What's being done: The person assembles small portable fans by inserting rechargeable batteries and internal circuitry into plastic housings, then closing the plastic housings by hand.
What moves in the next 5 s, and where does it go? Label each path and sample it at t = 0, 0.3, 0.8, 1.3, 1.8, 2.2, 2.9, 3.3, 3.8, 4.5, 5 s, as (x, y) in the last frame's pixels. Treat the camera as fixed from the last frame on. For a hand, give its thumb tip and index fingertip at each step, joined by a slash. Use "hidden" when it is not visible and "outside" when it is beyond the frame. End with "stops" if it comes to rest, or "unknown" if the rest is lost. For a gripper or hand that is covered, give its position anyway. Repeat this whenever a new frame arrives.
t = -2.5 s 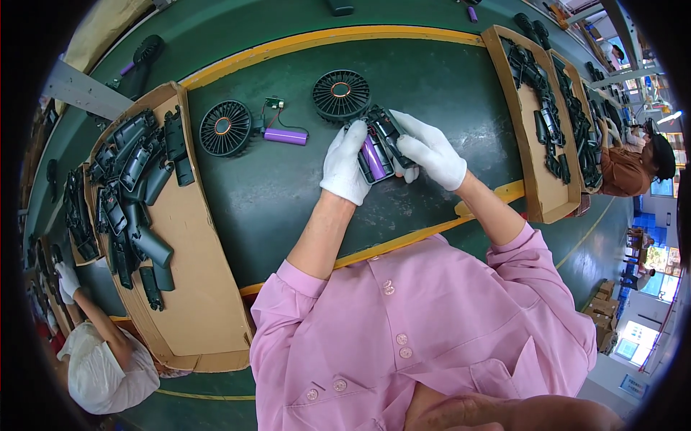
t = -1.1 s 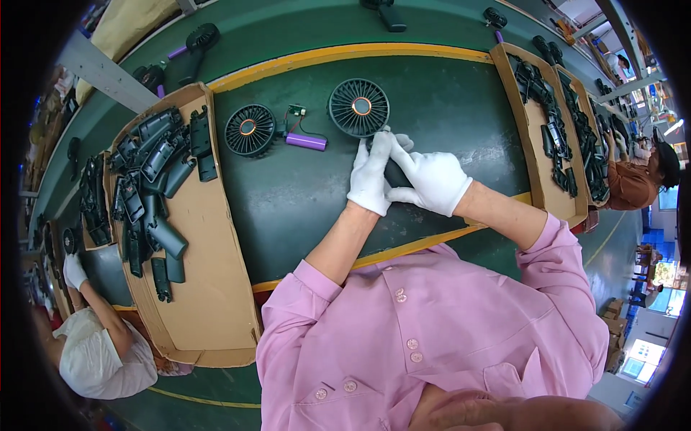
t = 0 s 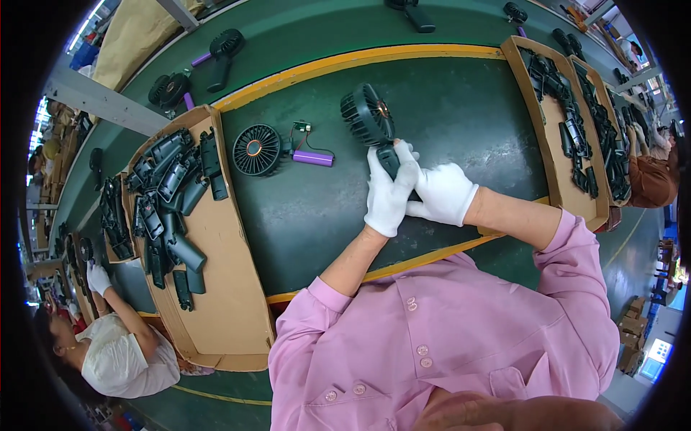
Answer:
dark green handheld fan with handle: (376, 131) (340, 140) (336, 147) (343, 141) (362, 140) (375, 143) (376, 143) (374, 157) stops
dark green plastic handle cover: (390, 162) (382, 168) (384, 168) (381, 162) (394, 161) (400, 164) (424, 156) (477, 124) stops
left hand: (413, 161)/(391, 141) (365, 146)/(364, 134) (361, 163)/(363, 139) (352, 154)/(363, 135) (372, 132)/(389, 136) (380, 131)/(396, 137) (383, 134)/(399, 140) (379, 163)/(391, 164) (387, 166)/(397, 167) (380, 164)/(390, 162) (379, 165)/(395, 167)
right hand: (402, 205)/(400, 146) (381, 195)/(380, 132) (382, 192)/(384, 166) (385, 194)/(390, 144) (401, 179)/(408, 148) (407, 184)/(417, 160) (432, 171)/(439, 136) (423, 180)/(411, 167) (418, 189)/(402, 183) (438, 169)/(426, 156) (417, 183)/(406, 177)

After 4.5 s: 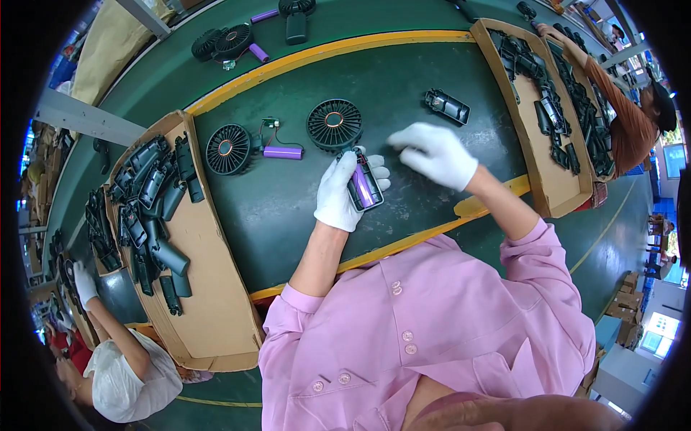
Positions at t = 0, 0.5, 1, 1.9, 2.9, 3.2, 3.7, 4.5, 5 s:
dark green handheld fan with handle: (344, 145) (351, 144) (355, 145) (356, 143) (352, 142) (357, 132) (359, 128) (372, 127) (383, 122)
dark green plastic handle cover: (447, 108) (447, 108) (447, 108) (447, 108) (412, 141) (394, 153) (396, 146) (392, 164) (394, 152)
left hand: (349, 153)/(361, 151) (348, 154)/(366, 155) (352, 154)/(371, 155) (355, 154)/(372, 156) (365, 148)/(372, 149) (366, 138)/(373, 137) (331, 130)/(372, 125) (346, 138)/(392, 132) (412, 160)/(391, 136)
right hand: (409, 153)/(395, 141) (389, 170)/(376, 164) (387, 168)/(374, 164) (388, 170)/(372, 165) (411, 140)/(411, 113) (390, 159)/(381, 144) (396, 168)/(396, 131) (397, 186)/(385, 131) (403, 192)/(398, 138)

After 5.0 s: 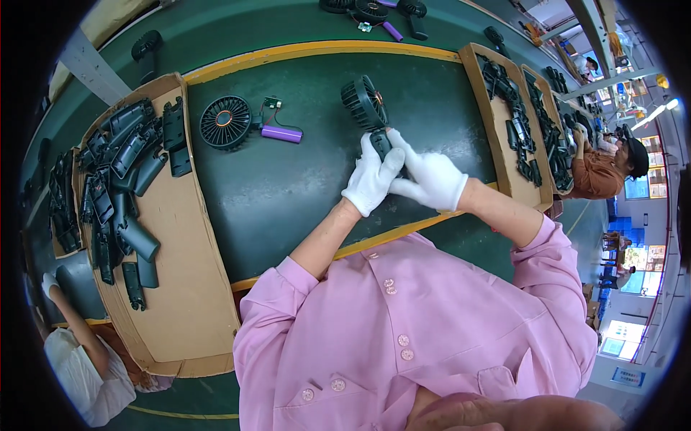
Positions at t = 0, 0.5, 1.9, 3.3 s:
dark green handheld fan with handle: (373, 122) (355, 102) (294, 124) (336, 7)
dark green plastic handle cover: (384, 149) hidden (328, 143) (346, 22)
left hand: (406, 155)/(382, 134) (376, 126)/(374, 120) (324, 131)/(324, 116) (347, 141)/(342, 122)
right hand: (393, 185)/(391, 135) (373, 185)/(382, 127) (327, 156)/(322, 158) (415, 33)/(416, 23)

